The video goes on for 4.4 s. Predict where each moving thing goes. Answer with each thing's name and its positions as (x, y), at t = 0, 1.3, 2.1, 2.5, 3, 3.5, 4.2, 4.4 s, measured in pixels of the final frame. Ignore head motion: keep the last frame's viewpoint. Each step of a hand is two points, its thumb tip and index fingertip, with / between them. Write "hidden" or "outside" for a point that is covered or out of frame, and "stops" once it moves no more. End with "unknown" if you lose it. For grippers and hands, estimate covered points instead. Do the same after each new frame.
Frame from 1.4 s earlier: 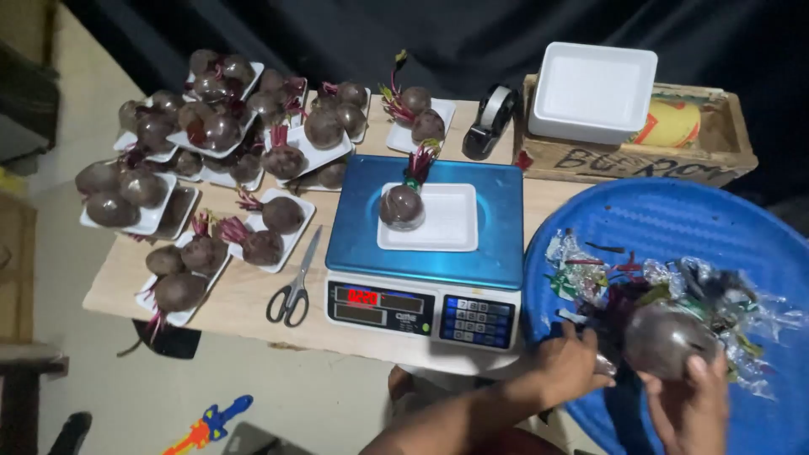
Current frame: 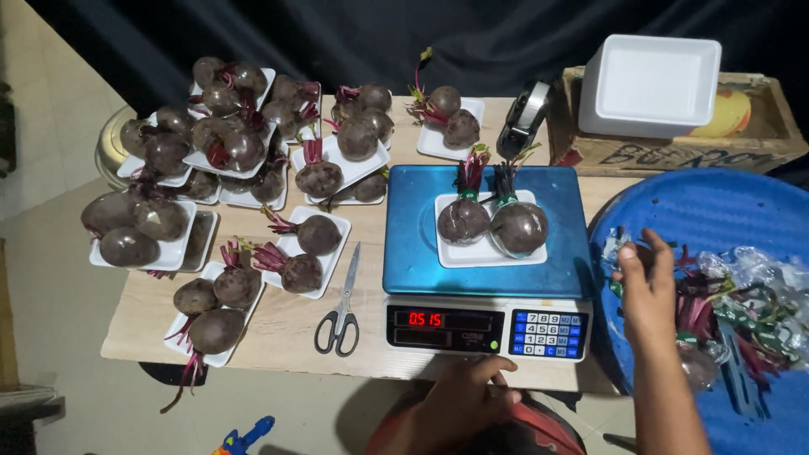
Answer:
large beetroot with stems: (518, 227) (532, 220) (640, 309) (726, 326) (768, 325) (761, 311) (725, 302) (709, 302)
blue-handled knife: (740, 370) (740, 370) hidden hidden (793, 351) outside outside (789, 304)
green tape tie: (504, 200) (518, 192) (638, 271) (739, 298) (788, 287) (793, 269) (752, 267) (727, 268)
clear plastic wrap: (518, 225) (532, 219) (641, 305) (728, 323) (771, 319) (766, 304) (728, 295) (708, 295)
left hand: (516, 397)/(515, 373) (503, 332)/(505, 312) (624, 288)/(634, 280) (738, 338)/(715, 300) (774, 316)/(774, 298) (751, 293)/(776, 294) (712, 276)/(747, 282) (683, 263)/(756, 288)
right hand: (629, 250)/(646, 230) (512, 238)/(552, 193) (715, 321)/(722, 300) (708, 353)/(723, 341) (788, 363)/(763, 333) outside outside (773, 312)/(767, 281)

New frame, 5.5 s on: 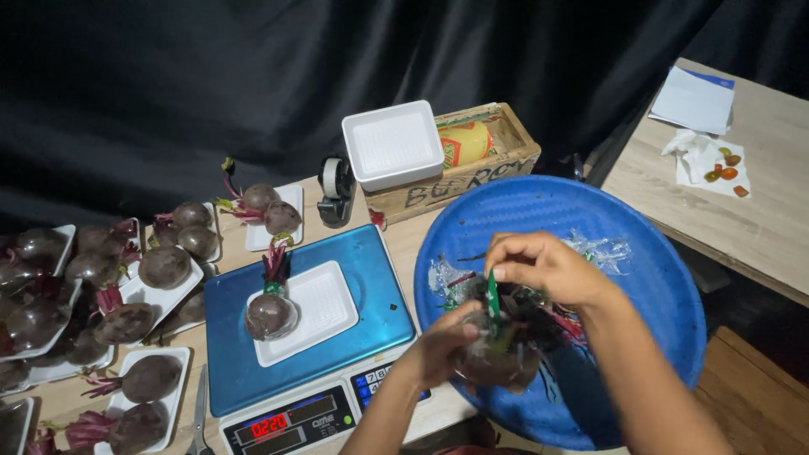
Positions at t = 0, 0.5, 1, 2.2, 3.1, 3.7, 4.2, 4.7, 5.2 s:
large beetroot with stems: (493, 354) (451, 316) (456, 329) (453, 289) (477, 300) (469, 286) (474, 273) (464, 272) (444, 277)
green tape tie: (493, 298) (522, 265) (612, 212) hidden hidden hidden hidden hidden hidden
clear plastic wrap: (490, 354) (452, 312) (459, 322) (461, 287) (487, 300) (483, 291) (495, 289) (493, 303) (509, 272)
left hand: (479, 329)/(497, 313) (431, 281)/(464, 296) (430, 302)/(468, 309) (427, 261)/(459, 276) (462, 283)/(460, 268) (434, 271)/(472, 278) (472, 285)/(455, 260) (469, 288)/(454, 259) (414, 269)/(448, 257)
right hand: (493, 273)/(487, 279) (552, 252)/(542, 251) (661, 201)/(659, 194) (501, 298)/(498, 300) (513, 280)/(513, 277) (528, 268)/(534, 275) (522, 275)/(530, 287) (521, 284)/(506, 293) (546, 285)/(547, 289)

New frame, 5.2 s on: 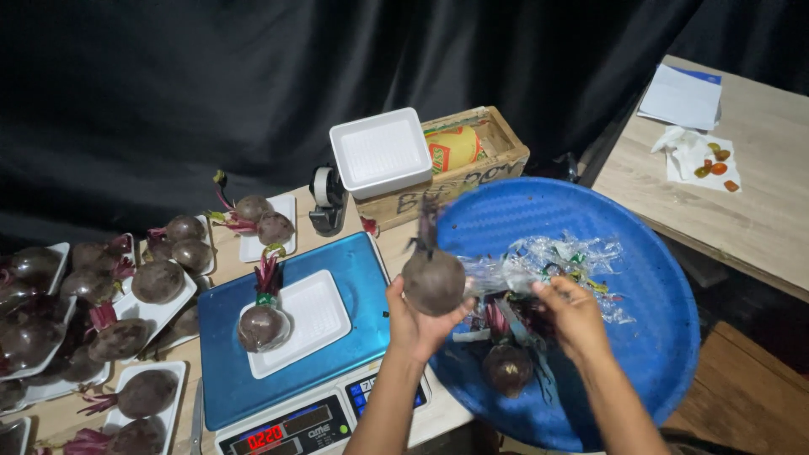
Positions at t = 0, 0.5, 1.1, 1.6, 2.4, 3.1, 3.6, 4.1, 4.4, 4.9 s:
large beetroot with stems: (434, 282) (439, 304) (455, 298) (457, 307) (461, 314) (465, 324) stops
blue-handled knife: (536, 354) (536, 354) (543, 306) (509, 309) (510, 312) stops
left hand: (403, 275)/(437, 262) (411, 278)/(458, 287) (458, 312)/(434, 271) (470, 327)/(442, 277) (478, 339)/(449, 286) (445, 331)/(455, 292) (453, 323)/(464, 295) (445, 321)/(477, 295) (447, 315)/(468, 289) (449, 318)/(466, 291)
right hand: (536, 286)/(538, 290) (553, 312)/(554, 307) (543, 321)/(541, 282) (502, 311)/(490, 270) (499, 315)/(490, 280) (509, 316)/(491, 285) (507, 316)/(485, 290) (512, 323)/(497, 284) stops

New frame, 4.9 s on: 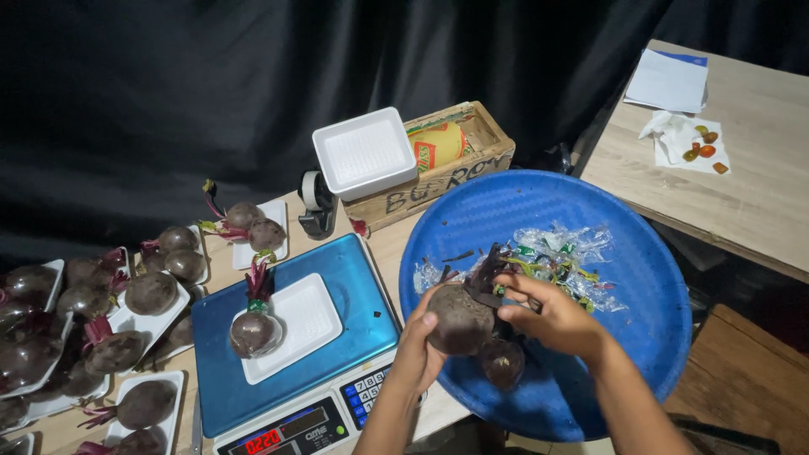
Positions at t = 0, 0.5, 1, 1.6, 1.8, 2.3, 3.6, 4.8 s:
left hand: (438, 313)/(457, 285) (469, 326)/(442, 277) (469, 323)/(437, 278) (423, 295)/(475, 294) (428, 307)/(480, 301) (433, 297)/(479, 308) (428, 299)/(473, 306) (436, 303)/(473, 308)
right hand: (502, 311)/(493, 279) (510, 310)/(504, 263) (495, 320)/(480, 288) (506, 320)/(495, 277) (507, 321)/(495, 276) (504, 321)/(486, 281) (530, 330)/(507, 285) (516, 320)/(502, 266)

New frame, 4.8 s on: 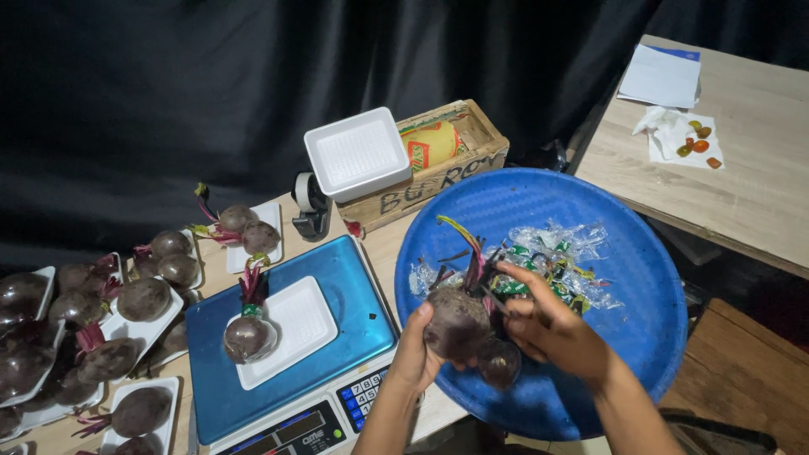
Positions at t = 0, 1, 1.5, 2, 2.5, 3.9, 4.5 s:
blue-handled knife: (503, 311) (533, 322) (547, 328) (533, 357) (532, 355) (537, 381) (538, 376)
left hand: (431, 304)/(468, 308) (428, 297)/(468, 306) (433, 300)/(462, 296) (456, 313)/(462, 288) (442, 302)/(478, 310) (426, 310)/(467, 306) (433, 313)/(459, 293)
right hand: (511, 320)/(496, 266) (492, 312)/(477, 284) (529, 284)/(517, 254) (509, 292)/(502, 266) (513, 291)/(505, 298) (505, 314)/(482, 280) (506, 307)/(488, 275)

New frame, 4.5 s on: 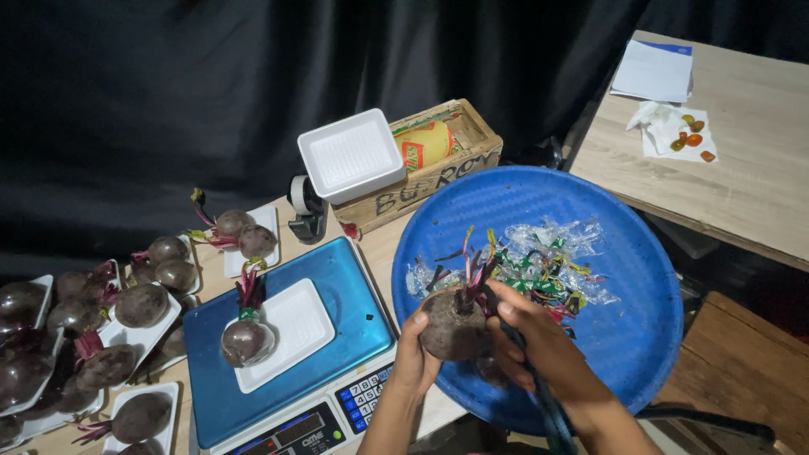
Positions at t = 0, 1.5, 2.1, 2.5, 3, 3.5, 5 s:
large beetroot with stems: (454, 325) (459, 337) (458, 337) (464, 336) (463, 329) (452, 327) (372, 321)
blue-handled knife: (532, 372) (543, 356) (538, 354) (529, 360) (539, 360) (526, 358) hidden
left hand: (428, 312)/(455, 291) (430, 307)/(475, 324) (433, 306)/(481, 319) (434, 307)/(477, 322) (439, 306)/(465, 302) (429, 307)/(454, 300) (381, 339)/(348, 304)
right hand: (499, 304)/(483, 273) (505, 298)/(471, 284) (505, 295)/(488, 286) (507, 290)/(506, 297) (506, 299)/(489, 263) (509, 289)/(509, 298) (519, 280)/(520, 274)

